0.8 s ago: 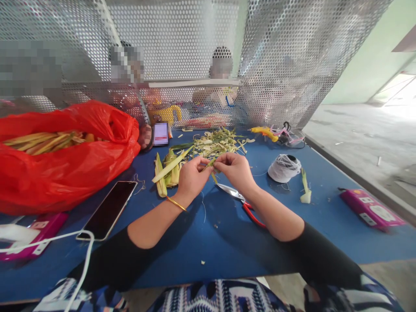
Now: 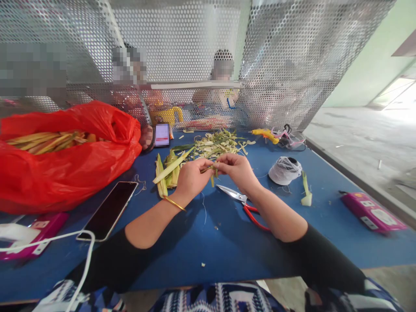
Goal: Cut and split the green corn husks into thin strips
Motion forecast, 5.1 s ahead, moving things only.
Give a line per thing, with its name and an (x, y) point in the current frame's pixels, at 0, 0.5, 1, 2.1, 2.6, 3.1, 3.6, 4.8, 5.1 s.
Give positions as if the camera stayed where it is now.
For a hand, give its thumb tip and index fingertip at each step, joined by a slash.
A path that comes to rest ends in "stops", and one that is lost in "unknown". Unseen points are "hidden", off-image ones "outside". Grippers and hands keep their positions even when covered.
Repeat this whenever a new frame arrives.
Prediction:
green corn husk strip: (213, 171) (216, 175) (217, 184) (216, 173) (217, 170) (211, 167) (208, 163) stops
left hand: (212, 171)/(216, 167) (215, 177)/(218, 175) (221, 189)/(214, 194) (220, 171)/(217, 177) (217, 169)/(216, 172) (215, 157)/(212, 164) (214, 157)/(214, 163) (219, 161)/(207, 167) (216, 160)/(206, 166)
right hand: (212, 165)/(216, 165) (218, 165)/(221, 167) (213, 162)/(220, 166) (216, 156)/(222, 164) (223, 150)/(225, 157) (199, 173)/(201, 182) (206, 173)/(208, 181) (213, 169)/(216, 180) (210, 170)/(214, 182)

